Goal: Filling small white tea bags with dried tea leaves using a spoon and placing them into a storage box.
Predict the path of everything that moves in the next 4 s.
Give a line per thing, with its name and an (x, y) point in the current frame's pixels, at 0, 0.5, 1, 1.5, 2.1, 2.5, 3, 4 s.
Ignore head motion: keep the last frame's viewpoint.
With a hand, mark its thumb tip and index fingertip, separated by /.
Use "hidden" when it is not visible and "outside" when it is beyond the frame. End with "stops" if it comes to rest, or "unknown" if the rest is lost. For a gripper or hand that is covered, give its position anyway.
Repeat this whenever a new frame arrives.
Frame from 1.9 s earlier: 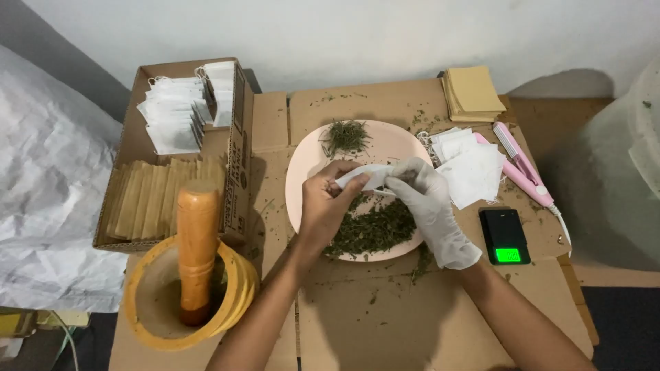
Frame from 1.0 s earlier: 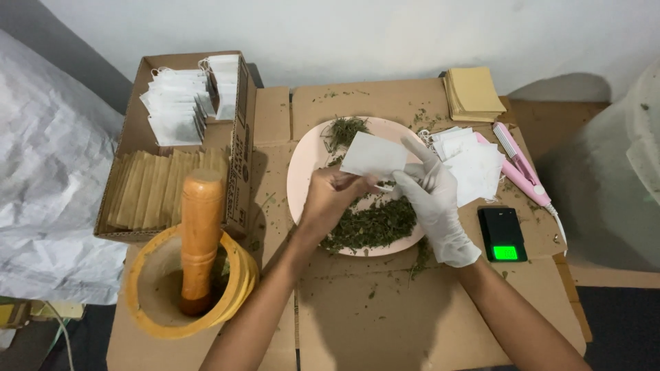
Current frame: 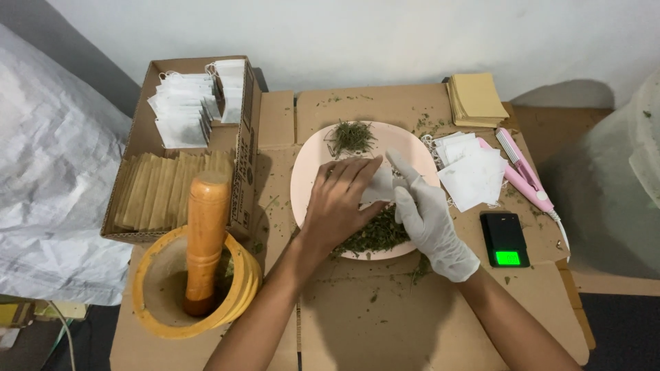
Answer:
small white tea bag: (379, 183) (372, 181) (323, 154) (307, 151) (311, 152) (313, 153) (315, 154) (335, 162)
white plastic spoon: (389, 192) (389, 192) (369, 188) (368, 155) (378, 182) (368, 210) (400, 178) (427, 167)
left hand: (384, 204)/(382, 160) (376, 191)/(375, 161) (349, 160)/(318, 142) (333, 152)/(297, 135) (336, 152)/(301, 136) (340, 152)/(304, 138) (342, 153)/(308, 138) (360, 168)/(329, 144)
right hand: (399, 189)/(389, 157) (401, 188)/(392, 158) (390, 196)/(394, 184) (384, 158)/(383, 158) (394, 175)/(389, 173) (395, 202)/(378, 202) (428, 186)/(431, 185) (449, 159)/(444, 158)

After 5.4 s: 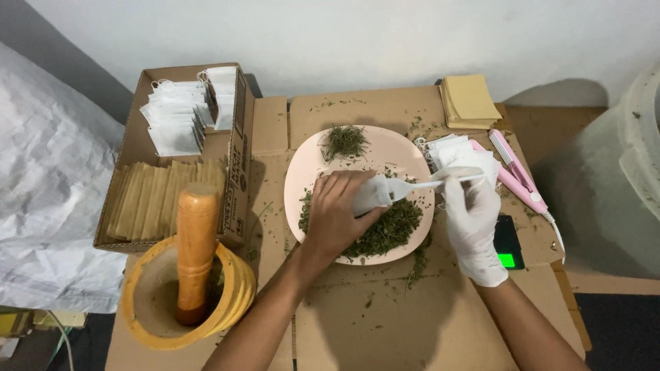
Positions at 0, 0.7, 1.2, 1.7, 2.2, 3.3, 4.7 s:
small white tea bag: (370, 195) (362, 191) (328, 166) (331, 167) (334, 168) (362, 191) (368, 194)
white plastic spoon: (421, 185) (413, 204) (390, 201) (418, 175) (405, 191) (436, 178) (407, 205)
left hand: (381, 210)/(375, 174) (374, 203)/(368, 170) (351, 177)/(324, 148) (354, 177)/(326, 148) (356, 178)/(329, 151) (381, 207)/(364, 171) (379, 205)/(375, 175)
right hand: (450, 176)/(437, 179) (422, 214)/(422, 212) (413, 189)/(407, 199) (443, 170)/(433, 169) (434, 172)/(425, 181) (471, 170)/(461, 176) (419, 214)/(414, 206)

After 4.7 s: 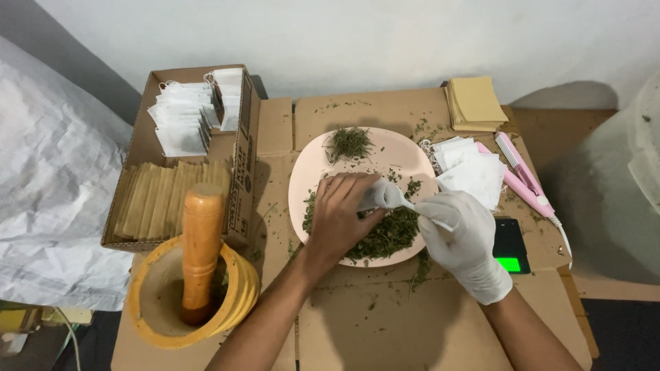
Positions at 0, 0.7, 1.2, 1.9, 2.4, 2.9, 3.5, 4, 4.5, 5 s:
small white tea bag: (373, 196) (330, 164) (331, 165) (334, 167) (346, 175) (369, 195) (376, 202) stops
white plastic spoon: (412, 207) (396, 209) (411, 182) (388, 206) (416, 190) (441, 183) (416, 201) (411, 205) (417, 195) (414, 201)
left hand: (384, 207)/(380, 177) (354, 172)/(325, 148) (356, 173)/(324, 146) (360, 177)/(329, 147) (375, 187)/(347, 157) (391, 208)/(375, 172) (392, 214)/(385, 180) (391, 212)/(384, 180) (374, 193)/(378, 176) (373, 186)/(378, 176)
right hand: (424, 217)/(420, 209) (415, 200)/(409, 200) (438, 182)/(431, 177) (405, 200)/(403, 207) (449, 178)/(439, 179) (478, 174)/(468, 181) (429, 192)/(423, 193) (427, 205)/(421, 200) (440, 193)/(431, 192) (429, 194)/(419, 192)

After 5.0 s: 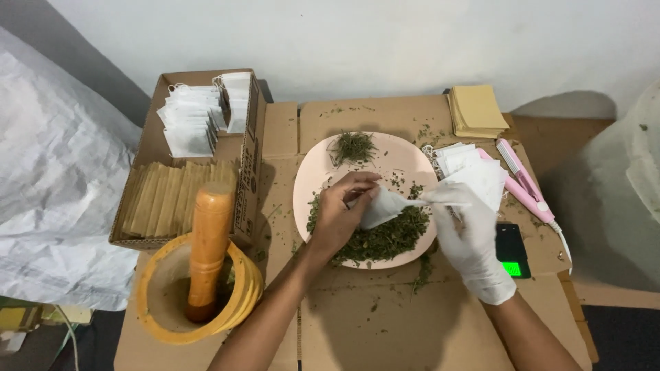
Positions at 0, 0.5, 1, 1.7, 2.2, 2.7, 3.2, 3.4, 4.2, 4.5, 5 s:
small white tea bag: (381, 207) (379, 199) (362, 187) (343, 172) (345, 173) (353, 177) (373, 196) (372, 198) (347, 187) (387, 206) (402, 204)
white plastic spoon: (418, 203) (425, 192) (441, 183) (396, 193) (406, 203) (412, 196) (424, 191) (415, 208) (382, 208) stops
left hand: (377, 188)/(382, 179) (398, 216)/(387, 180) (379, 202)/(368, 173) (359, 178)/(340, 152) (361, 180)/(343, 155) (372, 186)/(352, 160) (390, 208)/(380, 179) (386, 204)/(381, 177) (342, 167)/(354, 156) (378, 195)/(398, 193) (395, 205)/(395, 204)
right hand: (432, 197)/(422, 195) (455, 193)/(443, 190) (476, 176)/(462, 176) (418, 197)/(412, 196) (430, 192)/(422, 198) (442, 180)/(434, 188) (454, 191)/(443, 192) (423, 217)/(420, 211) (401, 212)/(407, 193) (396, 218)/(398, 211) (419, 206)/(415, 199)

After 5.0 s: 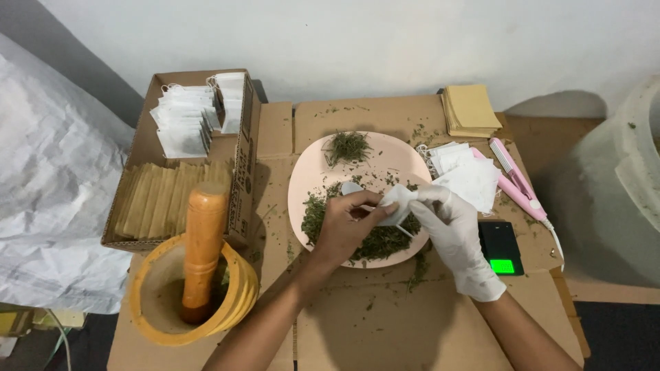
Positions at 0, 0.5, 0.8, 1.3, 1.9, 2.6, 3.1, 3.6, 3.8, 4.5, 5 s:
small white tea bag: (397, 203) (395, 203) (398, 204) (397, 204) (395, 200) (396, 201) (400, 203) (460, 221) (503, 228) (522, 236) (522, 236)
left hand: (390, 204)/(390, 203) (407, 221)/(400, 207) (397, 216)/(398, 204) (405, 224)/(403, 198) (389, 213)/(397, 207) (383, 202)/(387, 211) (381, 196)/(389, 207) (446, 204)/(443, 211) (492, 209)/(479, 219) (513, 207)/(506, 207) (513, 199)/(496, 197)
right hand: (414, 205)/(410, 198) (421, 202)/(414, 197) (411, 200)/(406, 196) (423, 199)/(421, 199) (419, 201)/(417, 201) (412, 201)/(412, 196) (430, 199)/(428, 204) (492, 223)/(497, 218) (537, 239)/(546, 236) (562, 253)/(565, 248) (563, 252)/(566, 248)

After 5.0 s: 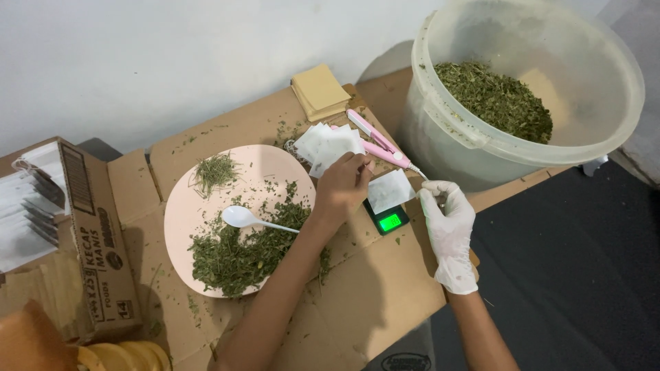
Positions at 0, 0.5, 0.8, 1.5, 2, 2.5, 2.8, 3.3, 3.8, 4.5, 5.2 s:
small white tea bag: (390, 191) (390, 191) (390, 191) (390, 191) (390, 191) (390, 191) (390, 191) (390, 191) (381, 187) (222, 217) (202, 228)
white plastic spoon: (259, 222) (259, 222) (259, 222) (259, 222) (259, 222) (259, 222) (259, 222) (259, 222) (259, 222) (259, 222) (261, 194)
left hand: (375, 161)/(364, 164) (374, 163)/(364, 165) (377, 166)/(369, 167) (373, 168)/(372, 166) (372, 169)/(370, 168) (370, 168)/(369, 166) (371, 169)/(371, 167) (370, 170)/(371, 167) (359, 173)/(358, 152) (217, 222)/(215, 227) (219, 234)/(193, 237)
right hand: (424, 191)/(425, 186) (425, 191)/(425, 187) (426, 191)/(425, 188) (425, 191)/(426, 188) (425, 191)/(426, 188) (424, 192)/(425, 187) (426, 192)/(426, 187) (418, 192)/(421, 186) (401, 189)/(410, 162) (243, 218)/(242, 204) (275, 196)/(274, 189)

